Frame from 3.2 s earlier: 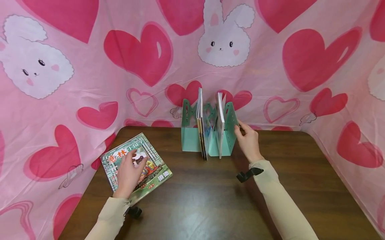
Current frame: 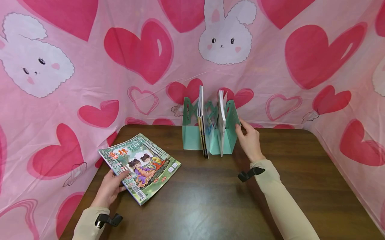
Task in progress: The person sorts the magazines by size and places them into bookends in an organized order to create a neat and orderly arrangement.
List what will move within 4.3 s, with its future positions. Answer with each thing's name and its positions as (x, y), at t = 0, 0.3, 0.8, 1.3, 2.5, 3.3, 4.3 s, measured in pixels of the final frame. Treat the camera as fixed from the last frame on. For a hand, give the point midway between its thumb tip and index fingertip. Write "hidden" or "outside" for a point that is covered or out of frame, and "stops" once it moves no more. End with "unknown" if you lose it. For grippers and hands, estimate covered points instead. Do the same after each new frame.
green illustrated magazines: (141, 166) (141, 165) (144, 161) (145, 153) (166, 140) (181, 122) (185, 114)
left hand: (123, 169) (123, 167) (127, 163) (133, 159) (158, 155) (174, 138) (182, 131)

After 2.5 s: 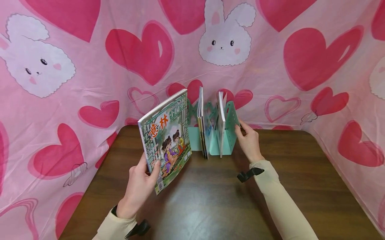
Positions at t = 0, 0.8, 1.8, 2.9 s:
green illustrated magazines: (167, 140) (182, 123) (185, 114) (183, 115)
left hand: (158, 155) (174, 138) (182, 132) (181, 133)

